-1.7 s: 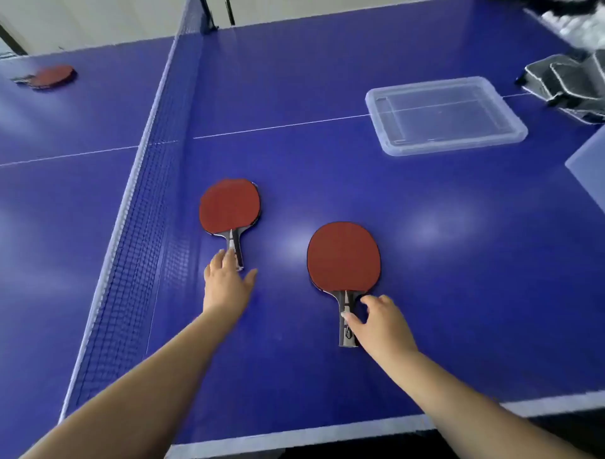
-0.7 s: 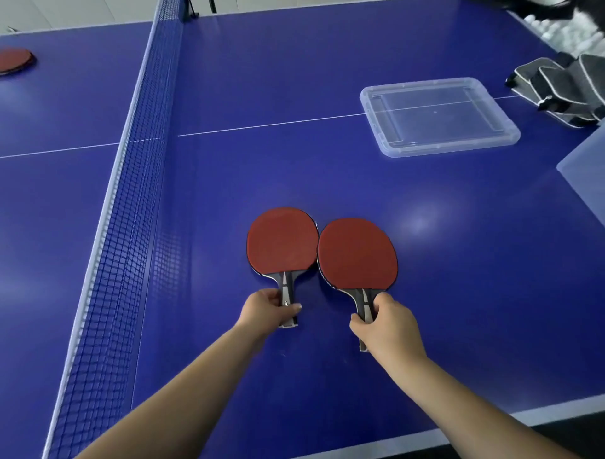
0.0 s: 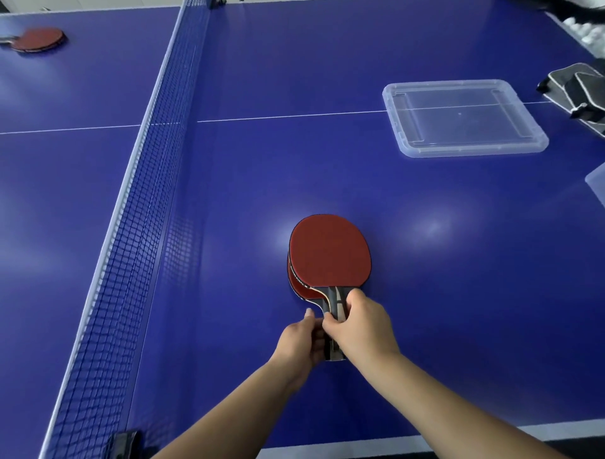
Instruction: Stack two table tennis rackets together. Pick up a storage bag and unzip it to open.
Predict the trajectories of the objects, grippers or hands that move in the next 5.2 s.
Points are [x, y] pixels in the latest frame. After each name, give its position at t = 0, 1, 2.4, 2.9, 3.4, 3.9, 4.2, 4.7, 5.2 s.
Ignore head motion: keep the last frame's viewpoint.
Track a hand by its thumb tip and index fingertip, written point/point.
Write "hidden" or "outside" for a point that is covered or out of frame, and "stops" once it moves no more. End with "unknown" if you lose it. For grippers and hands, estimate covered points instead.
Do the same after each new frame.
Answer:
red table tennis racket: [297, 282] [319, 271] [248, 256] stops
red table tennis racket: [330, 254] [325, 258] [244, 249] stops
left hand: [311, 311]/[339, 325] [345, 310]/[334, 323] [268, 310]/[227, 284] [371, 356]/[357, 336] [566, 389]/[537, 353] outside outside outside outside
right hand: [323, 308]/[346, 310] [388, 309]/[393, 320] [404, 340]/[406, 332] [481, 400]/[497, 373] outside outside outside outside outside

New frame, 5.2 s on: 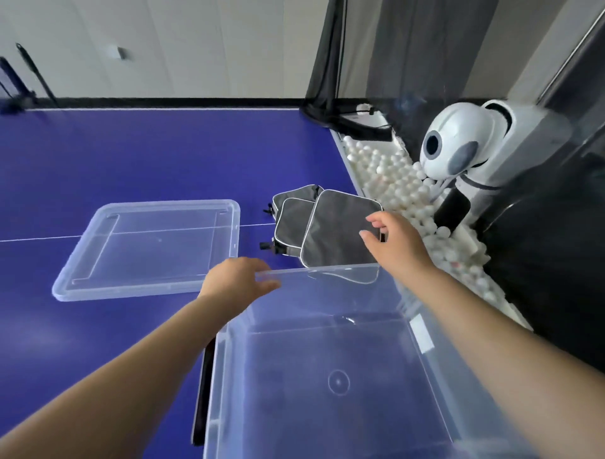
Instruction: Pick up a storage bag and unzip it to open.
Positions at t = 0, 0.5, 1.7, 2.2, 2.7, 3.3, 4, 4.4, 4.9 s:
gray zippered racket bag with white piping: [341, 235] [341, 237] [344, 223] [272, 201] outside outside outside outside outside
left hand: [279, 281]/[269, 270] [281, 281]/[267, 279] [279, 281]/[267, 282] [177, 270]/[169, 238] outside outside outside outside outside
right hand: [363, 234]/[366, 222] [338, 235]/[349, 198] [355, 182]/[355, 171] [307, 156]/[309, 126] outside outside outside outside outside

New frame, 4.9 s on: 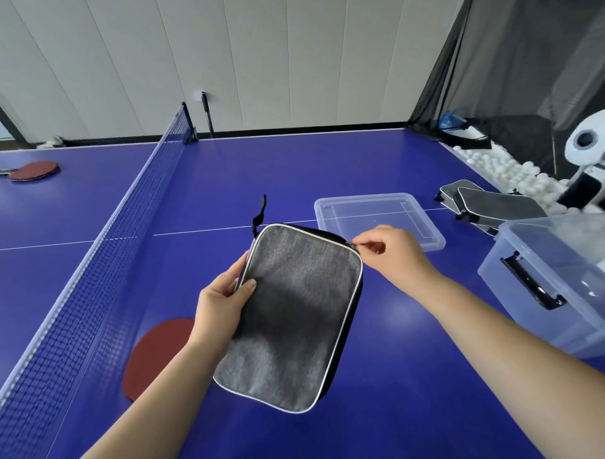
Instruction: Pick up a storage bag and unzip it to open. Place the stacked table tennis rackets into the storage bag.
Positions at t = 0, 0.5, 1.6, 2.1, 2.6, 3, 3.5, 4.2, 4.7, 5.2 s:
gray zippered racket bag with white piping: [291, 317] [297, 302] [289, 251] [312, 270] [357, 340] [357, 339] [338, 344] [313, 353] stops
left hand: [257, 283]/[255, 253] [260, 268]/[255, 245] [251, 270]/[231, 258] [271, 270]/[254, 255] [318, 323]/[313, 314] [338, 335]/[325, 317] [303, 339]/[293, 317] [229, 383]/[222, 361] [290, 381]/[274, 349] [205, 369]/[192, 352]
right hand: [359, 248]/[351, 245] [375, 241]/[368, 244] [337, 313]/[340, 319] [380, 287]/[383, 291] [394, 340]/[390, 326] [396, 325]/[391, 309] [383, 344]/[387, 320] [387, 355]/[387, 335] [351, 375]/[353, 339] [351, 375]/[353, 339]

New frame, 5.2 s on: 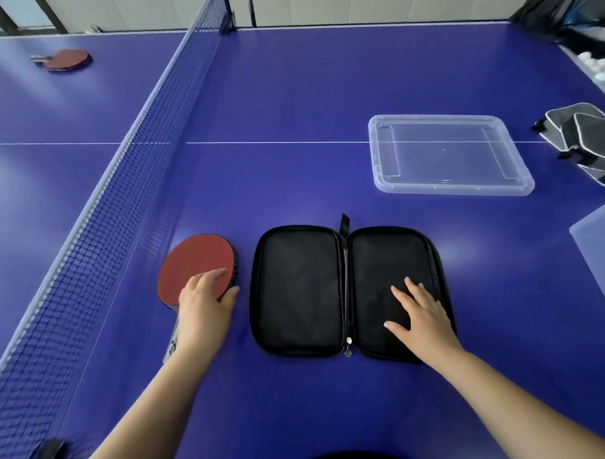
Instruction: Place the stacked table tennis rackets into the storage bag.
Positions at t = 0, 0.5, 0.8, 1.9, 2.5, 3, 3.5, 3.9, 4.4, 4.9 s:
red table tennis racket: [199, 273] [201, 277] [201, 277] [375, 268] [382, 274] [386, 270] [386, 270] [386, 270] [386, 270] hidden
red table tennis racket: [195, 267] [198, 271] [198, 271] [364, 261] [381, 268] [386, 265] [386, 264] [386, 264] [386, 264] hidden
gray zippered racket bag with white piping: [348, 292] [348, 292] [348, 292] [336, 293] [342, 293] [343, 292] [345, 293] [345, 293] [345, 288] [397, 275]
left hand: [234, 290]/[221, 272] [198, 334]/[183, 328] [190, 337]/[184, 342] [373, 325]/[373, 332] [392, 323]/[380, 324] [395, 318]/[386, 324] [357, 364]/[356, 330] [289, 315]/[273, 295] [257, 306]/[260, 282] [420, 314]/[411, 282]
right hand: [386, 320]/[394, 284] [385, 321]/[394, 286] [385, 320]/[395, 284] [424, 312]/[427, 280] [425, 311]/[430, 271] [424, 312]/[430, 273] [423, 312]/[429, 274] [425, 311]/[434, 277] [425, 288]/[432, 262] [414, 261]/[418, 266]

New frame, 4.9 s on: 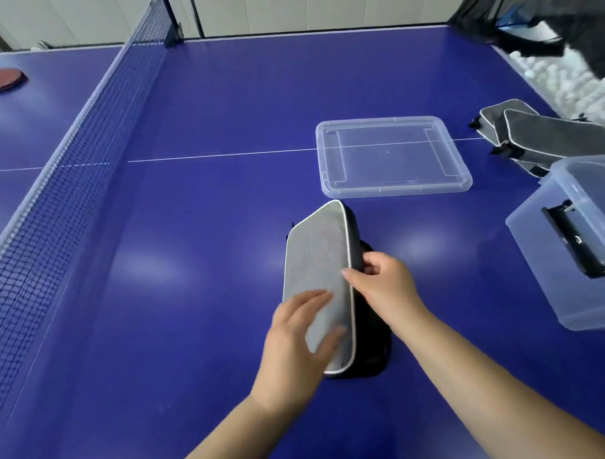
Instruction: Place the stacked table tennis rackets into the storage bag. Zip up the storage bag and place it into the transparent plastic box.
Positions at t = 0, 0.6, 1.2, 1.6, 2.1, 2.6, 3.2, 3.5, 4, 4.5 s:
gray zippered racket bag with white piping: [326, 287] [335, 301] [334, 309] [293, 315] [265, 299] [267, 299] [269, 298] [276, 299] [302, 309] [299, 314]
left hand: [343, 326]/[336, 294] [301, 271]/[281, 271] [311, 288]/[281, 258] [266, 301]/[227, 279] [251, 311]/[204, 333] [262, 310]/[209, 334] [269, 307]/[210, 324] [269, 305]/[220, 291] [284, 312]/[261, 267] [329, 308]/[302, 272]
right hand: [344, 270]/[350, 274] [377, 287]/[382, 275] [373, 287]/[367, 274] [357, 296]/[354, 284] [320, 359]/[322, 329] [314, 361]/[328, 345] [327, 359]/[324, 361] [348, 344]/[345, 346] [373, 313]/[370, 315] [363, 326]/[360, 326]

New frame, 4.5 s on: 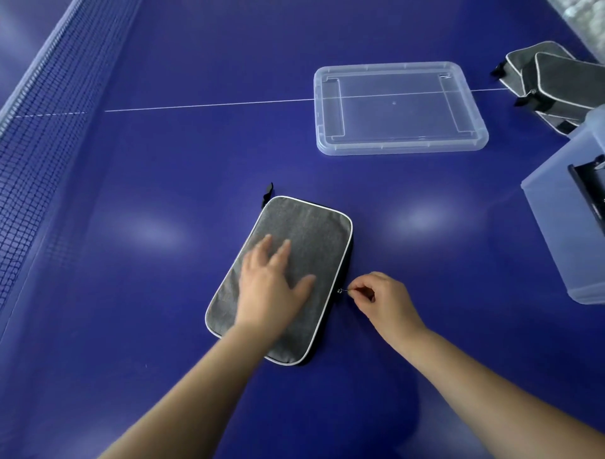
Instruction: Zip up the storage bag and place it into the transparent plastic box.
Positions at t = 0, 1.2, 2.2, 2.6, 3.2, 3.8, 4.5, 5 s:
gray zippered racket bag with white piping: [282, 278] [262, 264] [263, 267] [264, 265] [259, 271] [332, 273] outside outside
left hand: [313, 272]/[285, 233] [314, 236]/[293, 205] [316, 232]/[294, 200] [218, 259]/[182, 233] [211, 285]/[173, 255] [271, 274]/[234, 210] outside/[557, 270] outside
right hand: [351, 292]/[348, 292] [353, 284]/[354, 283] [326, 205]/[324, 203] [320, 249]/[338, 219] [316, 259]/[331, 231] [415, 289]/[442, 249] outside outside

